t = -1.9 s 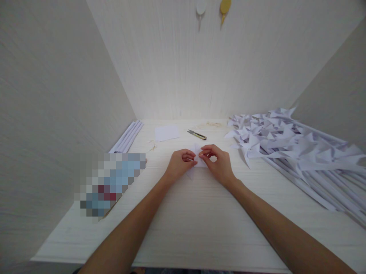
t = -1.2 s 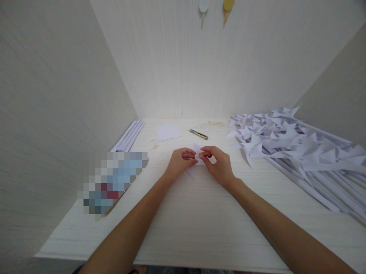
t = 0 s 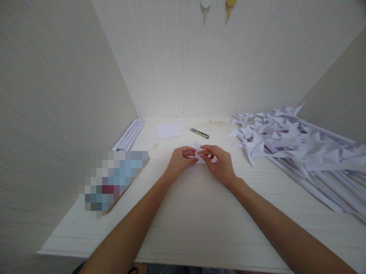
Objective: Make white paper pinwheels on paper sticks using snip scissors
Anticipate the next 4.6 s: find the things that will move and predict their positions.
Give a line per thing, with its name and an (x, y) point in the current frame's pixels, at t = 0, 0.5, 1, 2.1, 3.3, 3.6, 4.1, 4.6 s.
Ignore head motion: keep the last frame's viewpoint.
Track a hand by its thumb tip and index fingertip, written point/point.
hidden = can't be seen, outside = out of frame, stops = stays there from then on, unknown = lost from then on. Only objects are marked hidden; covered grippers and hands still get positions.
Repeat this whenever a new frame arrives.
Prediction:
left hand: (199, 161)/(196, 152) (199, 160)/(196, 149) (178, 152)/(185, 144) (193, 167)/(197, 166) (201, 156)/(198, 155) (201, 160)/(199, 159) (200, 161)/(199, 159) (199, 161)/(202, 157)
right hand: (202, 155)/(199, 149) (201, 155)/(196, 147) (207, 151)/(203, 145) (210, 150)/(208, 143) (208, 152)/(206, 145) (208, 152)/(207, 145) (207, 151)/(209, 144) (204, 152)/(206, 145)

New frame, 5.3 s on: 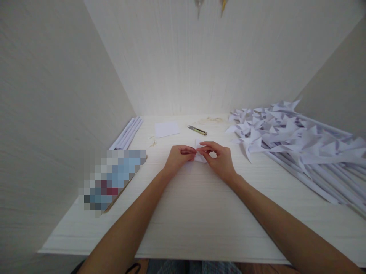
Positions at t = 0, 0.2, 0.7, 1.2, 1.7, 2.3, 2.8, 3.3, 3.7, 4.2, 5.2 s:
left hand: (196, 156)/(197, 153) (196, 156)/(196, 152) (196, 154)/(196, 151) (193, 153)/(199, 151) (177, 147)/(177, 148) (182, 154)/(180, 151) (183, 148)/(178, 144) (183, 149)/(185, 145) (183, 145)/(183, 149) (186, 145)/(175, 143) (189, 150)/(188, 151)
right hand: (201, 151)/(198, 145) (200, 152)/(197, 145) (201, 151)/(198, 151) (204, 149)/(201, 149) (208, 148)/(204, 147) (208, 147)/(205, 147) (205, 148)/(204, 147) (204, 149)/(204, 149) (201, 151)/(202, 150) (200, 152)/(201, 151) (201, 153)/(200, 153)

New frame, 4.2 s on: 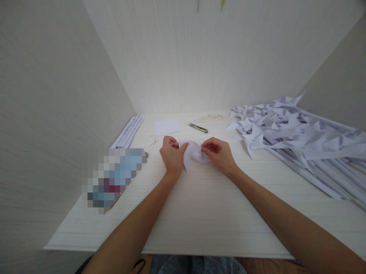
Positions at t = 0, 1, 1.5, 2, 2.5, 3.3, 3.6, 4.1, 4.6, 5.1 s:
left hand: (187, 143)/(177, 141) (190, 148)/(189, 148) (188, 148)/(189, 148) (186, 145)/(190, 144) (187, 147)/(190, 144) (194, 152)/(195, 152) (194, 154)/(195, 156) (191, 153)/(196, 148) (179, 155)/(191, 149) (192, 157)/(193, 158)
right hand: (202, 149)/(202, 148) (203, 150)/(201, 150) (203, 150)/(201, 151) (203, 150)/(201, 152) (203, 151)/(201, 151) (204, 148)/(202, 150) (204, 148)/(202, 149) (205, 149)/(203, 150) (209, 145)/(207, 145) (208, 145)/(207, 145)

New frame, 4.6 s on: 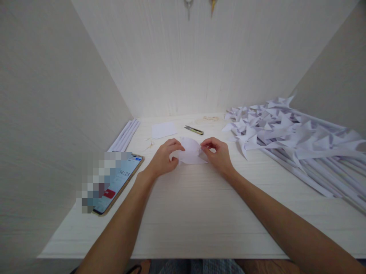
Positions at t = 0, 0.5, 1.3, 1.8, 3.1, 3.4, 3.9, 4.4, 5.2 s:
left hand: (174, 158)/(186, 152) (187, 159)/(188, 161) (189, 155)/(189, 154) (190, 156)/(189, 152) (192, 155)/(192, 154) (190, 154)/(193, 154) (175, 146)/(174, 142) (179, 148)/(181, 147) (185, 151)/(184, 156)
right hand: (204, 148)/(201, 147) (203, 148)/(201, 147) (198, 149)/(201, 148) (198, 151)/(197, 152) (197, 152)/(193, 154) (199, 151)/(195, 152) (200, 149)/(198, 150) (200, 149)/(199, 149) (198, 152)/(196, 153)

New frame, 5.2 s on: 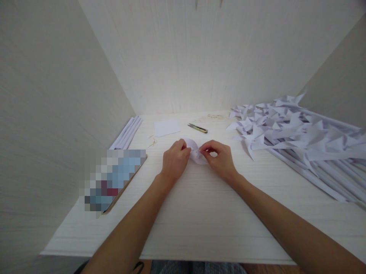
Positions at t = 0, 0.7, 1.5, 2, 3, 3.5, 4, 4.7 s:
white paper pinwheel: (194, 151) (195, 157) (197, 151) (200, 144) (203, 148) stops
left hand: (189, 150)/(188, 154) (191, 155)/(192, 157) (190, 154)/(194, 156) (194, 152)/(198, 155) (196, 158)/(199, 158) (198, 157)/(198, 159) stops
right hand: (203, 151)/(200, 152) (205, 156)/(196, 156) (205, 155)/(201, 159) (211, 153)/(205, 155) (213, 157)/(207, 159) stops

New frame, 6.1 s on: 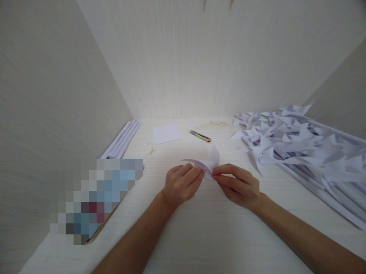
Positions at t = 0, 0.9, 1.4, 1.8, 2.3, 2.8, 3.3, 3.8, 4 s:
left hand: (203, 174)/(203, 177) (203, 174)/(203, 179) (202, 174)/(202, 178) (203, 175)/(203, 178) (205, 176)/(204, 179) (200, 169)/(200, 165) (205, 170)/(197, 148) (201, 166)/(184, 140) (201, 167)/(179, 139)
right hand: (219, 179)/(213, 183) (217, 180)/(210, 182) (220, 174)/(213, 171) (217, 172)/(216, 169) (214, 167)/(218, 167) (216, 172)/(217, 174) (217, 173)/(215, 176) stops

